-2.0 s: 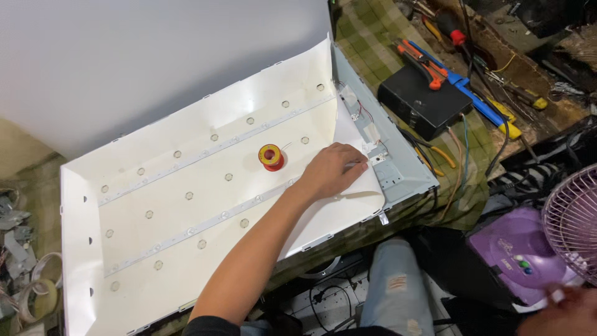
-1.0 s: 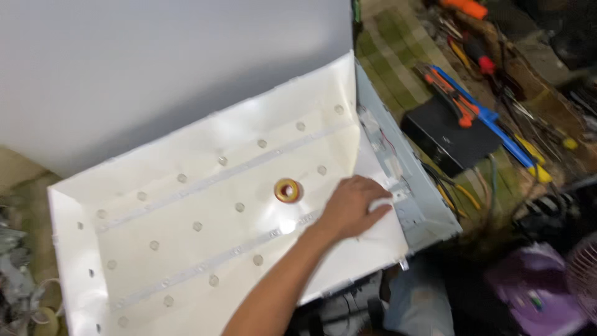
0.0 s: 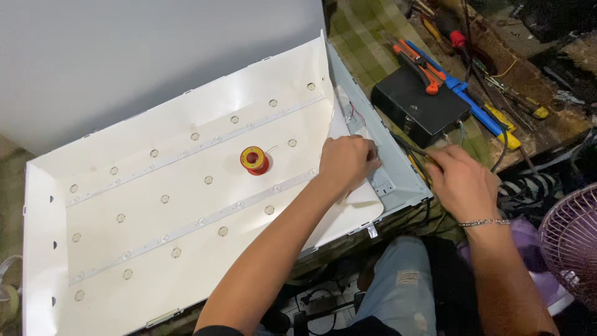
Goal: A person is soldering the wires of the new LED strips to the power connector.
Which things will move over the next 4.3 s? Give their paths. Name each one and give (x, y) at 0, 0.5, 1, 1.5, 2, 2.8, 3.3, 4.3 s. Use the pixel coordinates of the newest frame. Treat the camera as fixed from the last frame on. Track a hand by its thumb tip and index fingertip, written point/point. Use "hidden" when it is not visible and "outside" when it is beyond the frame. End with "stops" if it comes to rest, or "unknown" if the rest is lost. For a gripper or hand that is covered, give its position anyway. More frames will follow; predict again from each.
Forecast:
yellow-handled pliers: (416, 157) (467, 156) (419, 154) (390, 166) (386, 165) (387, 169) (468, 179) (464, 188)
left hand: (376, 161)/(367, 164) (361, 154)/(354, 162) (357, 154)/(357, 159) (358, 153)/(356, 158) (360, 157)/(357, 160) (359, 155)/(357, 158) (422, 191)/(422, 194) (362, 149)/(371, 147)
right hand: (433, 164)/(432, 151) (465, 161)/(467, 154) (405, 156)/(405, 166) (384, 171)/(391, 187) (386, 169)/(390, 183) (389, 167)/(390, 178) (480, 170)/(473, 176) (464, 189)/(461, 194)

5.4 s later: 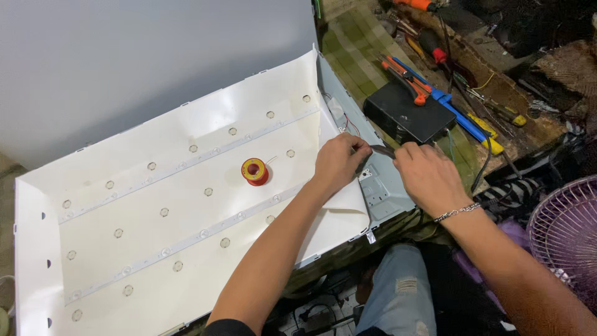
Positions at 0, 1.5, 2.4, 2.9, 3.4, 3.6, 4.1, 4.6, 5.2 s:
yellow-handled pliers: (392, 155) (388, 157) (390, 158) (391, 156) (416, 170) (426, 175) (432, 182) (440, 192) (440, 192)
left hand: (368, 149)/(366, 151) (366, 149)/(367, 151) (368, 152)/(366, 154) (367, 152)/(366, 155) (366, 154)/(364, 159) (368, 155)/(367, 156) (367, 158)/(366, 157) (364, 157)/(363, 153) (322, 152)/(306, 129)
right hand: (400, 159)/(405, 162) (392, 161)/(402, 166) (395, 161)/(404, 165) (391, 157)/(407, 163) (432, 146)/(447, 154) (420, 173)/(433, 177) (382, 154)/(382, 155) (370, 147)/(375, 147) outside

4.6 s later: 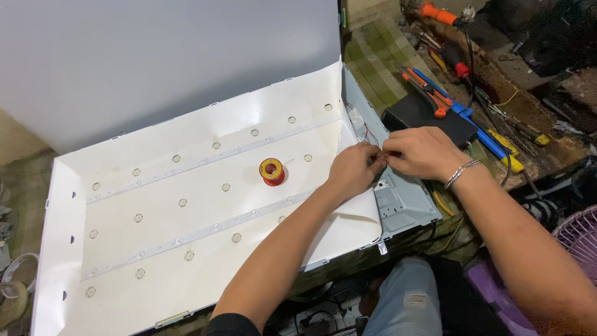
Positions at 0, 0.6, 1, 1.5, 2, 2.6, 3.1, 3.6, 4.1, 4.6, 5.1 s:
red and yellow solder spool: (272, 172) (272, 172) (301, 165) (346, 154) (405, 139) (380, 176) hidden hidden hidden hidden hidden
orange soldering iron: (428, 10) (428, 10) outside (460, 173) (466, 185) (460, 207) (467, 230) (455, 225) stops
left hand: (382, 164)/(381, 160) (341, 156)/(327, 133) (283, 175)/(274, 166) (395, 146)/(393, 146) (406, 124)/(409, 126) (386, 156)/(383, 160) (378, 166)/(374, 173) (374, 168)/(377, 174) (375, 168)/(375, 173) (377, 170)/(378, 174) (381, 167)/(377, 173)
right hand: (388, 155)/(394, 155) outside/(429, 4) outside (429, 185)/(435, 176) (422, 209)/(430, 195) (440, 239)/(457, 207) (483, 244)/(477, 228) (468, 239)/(461, 225) stops

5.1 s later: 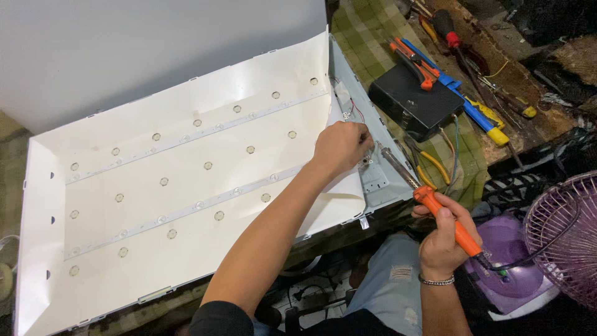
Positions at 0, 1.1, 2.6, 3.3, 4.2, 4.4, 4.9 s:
red and yellow solder spool: hidden (347, 149) (279, 150) stops
orange soldering iron: (424, 195) (369, 100) (423, 171) (416, 171) (403, 173) stops
thin red and black wires: (359, 113) (359, 113) (374, 149) (363, 143) (353, 109) (355, 109) (366, 142)
left hand: (364, 141)/(360, 147) (358, 132)/(357, 124) (379, 148)/(367, 143) (363, 140)/(366, 137) (361, 140)/(361, 137) (359, 139)/(357, 138) (366, 139)/(366, 136)
right hand: (442, 210)/(437, 196) (368, 126)/(361, 113) (375, 191)/(414, 179) (371, 195)/(406, 179) (362, 198)/(396, 182) (365, 198)/(398, 182) (362, 198)/(393, 182)

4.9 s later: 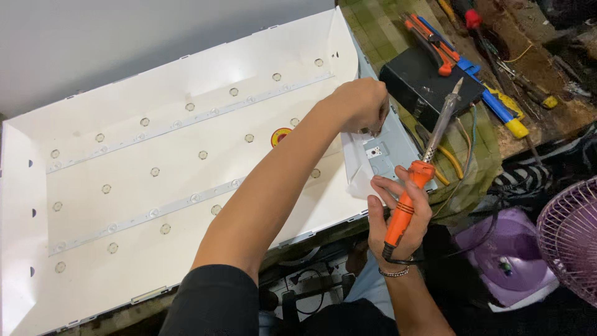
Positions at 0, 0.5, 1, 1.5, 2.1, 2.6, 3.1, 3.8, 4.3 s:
orange soldering iron: (422, 172) (416, 173) (418, 172) (434, 167) (412, 147) (401, 159) (404, 160) (403, 163) (403, 166)
thin red and black wires: (376, 132) (376, 132) (376, 129) (374, 127) (367, 89) hidden hidden (376, 125) (373, 129)
right hand: (375, 197)/(411, 181) (371, 198)/(406, 183) (373, 200)/(407, 184) (393, 200)/(423, 179) (375, 179)/(399, 159) (363, 186)/(388, 167) (363, 189)/(390, 171) stops

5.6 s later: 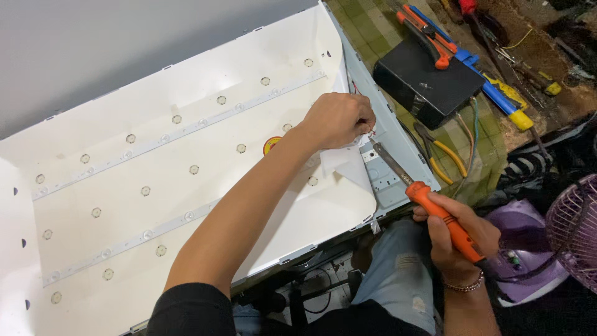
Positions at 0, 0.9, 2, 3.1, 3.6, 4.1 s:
orange soldering iron: (418, 192) (410, 186) (415, 193) (438, 195) (442, 193) (462, 182)
right hand: (437, 212)/(432, 194) (426, 205)/(423, 188) (431, 214)/(427, 195) (458, 222)/(455, 199) (461, 220)/(458, 197) (489, 207)/(488, 187)

